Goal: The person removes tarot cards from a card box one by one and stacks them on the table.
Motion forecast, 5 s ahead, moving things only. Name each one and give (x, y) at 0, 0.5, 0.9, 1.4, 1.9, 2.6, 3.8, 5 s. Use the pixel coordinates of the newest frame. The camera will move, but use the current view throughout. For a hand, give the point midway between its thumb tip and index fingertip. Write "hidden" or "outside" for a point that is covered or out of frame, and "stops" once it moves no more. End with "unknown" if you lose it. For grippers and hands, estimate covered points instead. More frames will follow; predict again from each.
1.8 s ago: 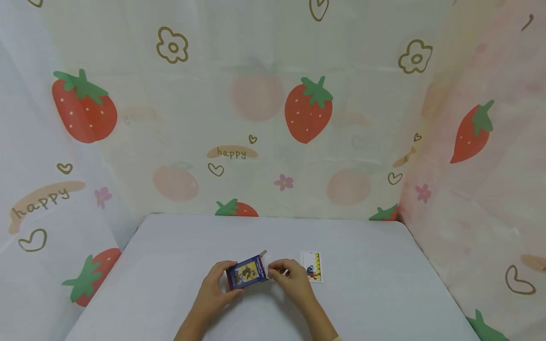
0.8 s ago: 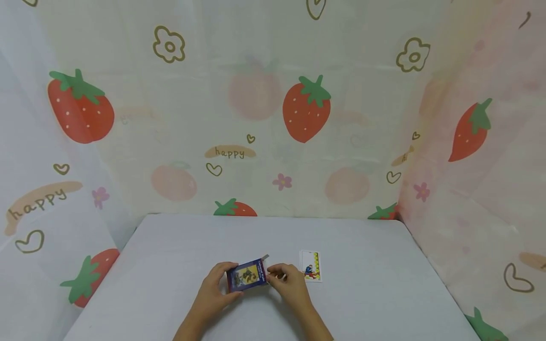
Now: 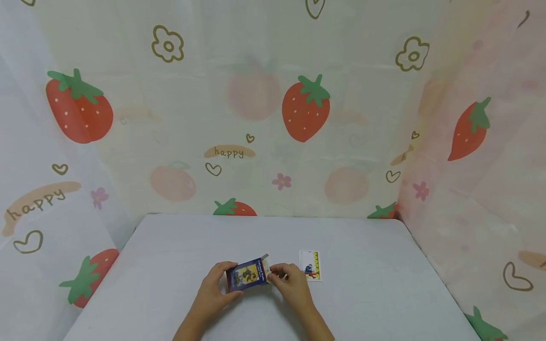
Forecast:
tarot card with red figure and yellow circles: (267, 269) (268, 269) (269, 268) (270, 267) (272, 267) (276, 262) (287, 258) (307, 260)
right hand: (266, 265) (269, 264) (271, 262) (276, 259) (280, 257) (288, 250) (296, 239) (306, 236)

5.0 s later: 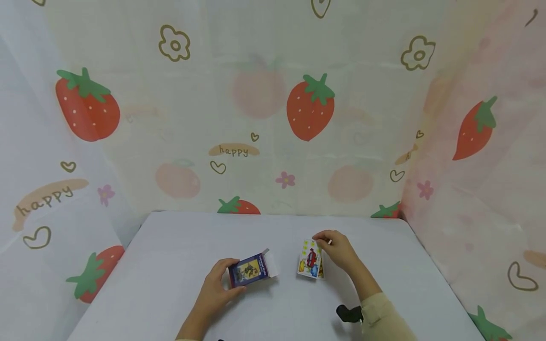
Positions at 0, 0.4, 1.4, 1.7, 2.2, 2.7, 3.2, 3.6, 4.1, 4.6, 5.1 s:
right hand: (309, 235) (309, 236) (309, 239) (309, 240) (309, 241) (308, 243) (308, 241) (309, 239) (308, 237) (305, 240) (300, 243)

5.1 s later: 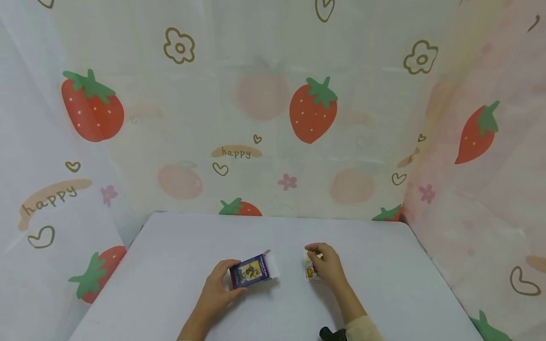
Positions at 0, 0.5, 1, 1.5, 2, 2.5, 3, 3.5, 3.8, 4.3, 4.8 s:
right hand: (302, 245) (292, 248) (282, 252) (270, 256) (266, 258) (267, 260) (267, 262) (269, 262) (270, 262) (271, 260) (273, 259)

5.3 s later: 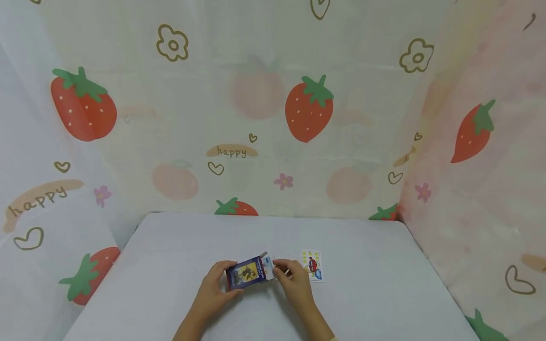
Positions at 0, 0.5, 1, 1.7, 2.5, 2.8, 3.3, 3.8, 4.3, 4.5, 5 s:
tarot card with blue-gray figure: (268, 266) (269, 265) (270, 264) (274, 262) (281, 259) (287, 258) (297, 256) (306, 257) (309, 259) stops
right hand: (271, 259) (272, 258) (275, 254) (284, 251) (293, 245) (299, 243) (306, 238) stops

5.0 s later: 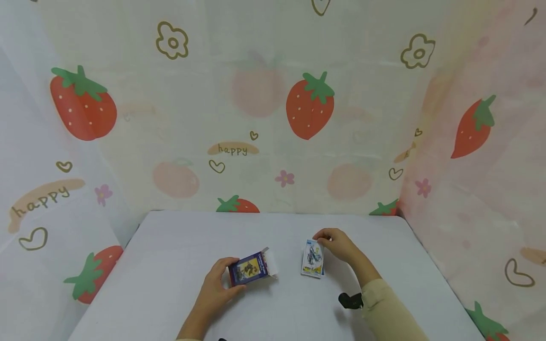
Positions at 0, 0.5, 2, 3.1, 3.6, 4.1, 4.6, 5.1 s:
right hand: (310, 235) (308, 237) (307, 240) (305, 239) (296, 245) (284, 252) (276, 255) (269, 259)

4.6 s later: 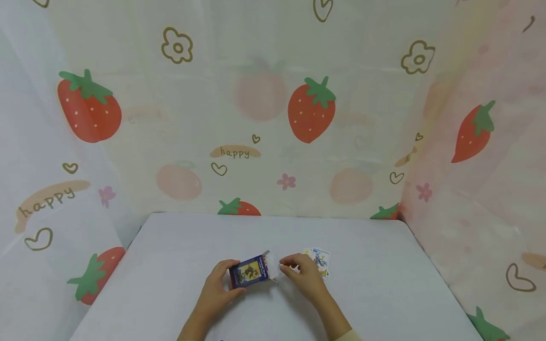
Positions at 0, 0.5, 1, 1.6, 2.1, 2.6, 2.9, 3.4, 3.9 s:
right hand: (277, 258) (270, 261) (266, 263) (265, 263) (266, 263) (268, 262) (269, 261) (272, 259) (278, 256)

